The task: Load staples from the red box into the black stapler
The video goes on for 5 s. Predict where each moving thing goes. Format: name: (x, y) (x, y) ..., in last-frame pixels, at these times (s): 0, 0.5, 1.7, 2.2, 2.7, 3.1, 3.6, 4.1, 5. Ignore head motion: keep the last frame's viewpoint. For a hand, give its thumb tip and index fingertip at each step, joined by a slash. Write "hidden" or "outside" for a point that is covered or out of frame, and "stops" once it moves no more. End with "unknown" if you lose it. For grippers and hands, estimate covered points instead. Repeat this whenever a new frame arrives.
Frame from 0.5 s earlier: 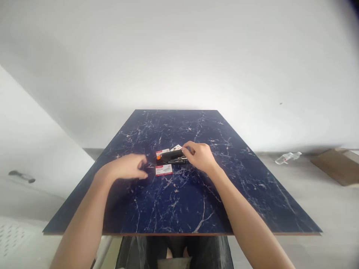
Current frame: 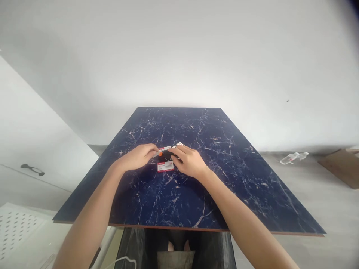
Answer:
silver strip of staples: (158, 163) (169, 156) (192, 154) (191, 154) (191, 155) (189, 155) (187, 155) (189, 156) hidden
left hand: (158, 152)/(160, 155) (170, 153)/(172, 141) (160, 147)/(163, 147) (161, 148)/(164, 148) (162, 148)/(165, 148) (162, 149)/(165, 149) (163, 149)/(166, 150) (160, 161)/(160, 157) (161, 161)/(160, 159)
right hand: (175, 156)/(168, 152) (174, 156)/(168, 155) (193, 155)/(195, 154) (191, 155)/(194, 155) (191, 156)/(194, 155) (190, 156)/(192, 155) (188, 156)/(188, 154) (198, 158)/(198, 159) (186, 160)/(189, 162)

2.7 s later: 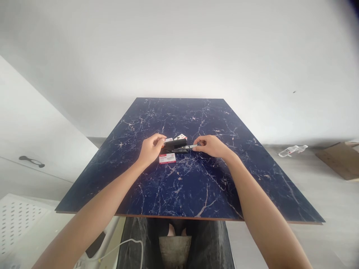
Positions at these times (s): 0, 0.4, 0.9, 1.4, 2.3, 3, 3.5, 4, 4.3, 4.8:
black stapler with orange button: (175, 145) (175, 145) (175, 145) (174, 145) (174, 145) (174, 145) (182, 142) (185, 144) (183, 147) (184, 150)
red and white staple box: (167, 158) (167, 158) (167, 158) (167, 158) (167, 158) (167, 158) (167, 158) (173, 151) (173, 156) (175, 157)
left hand: (163, 140)/(166, 140) (164, 140)/(166, 141) (164, 141)/(168, 141) (162, 153)/(161, 149) (163, 152)/(161, 150) (164, 152)/(160, 151) (176, 154)/(175, 149) (174, 156)/(175, 145) (174, 163)/(178, 150) (176, 157)/(178, 143)
right hand: (193, 148)/(196, 147) (192, 148)/(194, 147) (190, 148)/(190, 146) (200, 149)/(200, 151) (188, 151)/(191, 153) (186, 151)/(189, 153) (193, 144)/(191, 145) (187, 138)/(189, 130) (185, 143)/(184, 134) (185, 145)/(182, 135)

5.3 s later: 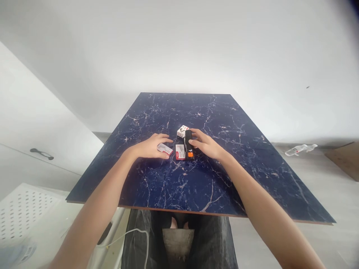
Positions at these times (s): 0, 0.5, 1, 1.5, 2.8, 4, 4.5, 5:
red and white staple box: (165, 149) (166, 149) (181, 151) (180, 150) (180, 151) (180, 152) (184, 155) (186, 156)
small white printed box: (182, 132) (182, 132) (182, 132) (182, 132) (186, 130) (181, 139) (183, 141) (184, 143)
left hand: (169, 157)/(174, 143) (172, 156)/(166, 136) (182, 162)/(187, 138) (182, 160)/(183, 136) (171, 144)/(184, 135) (173, 156)/(183, 134) (179, 156)/(185, 136) (180, 152)/(184, 137)
right hand: (190, 141)/(188, 130) (191, 140)/(188, 129) (191, 140)/(188, 130) (191, 140)/(188, 129) (190, 140)/(188, 130) (189, 140)/(190, 132) (185, 147)/(191, 134) (188, 146)/(193, 129)

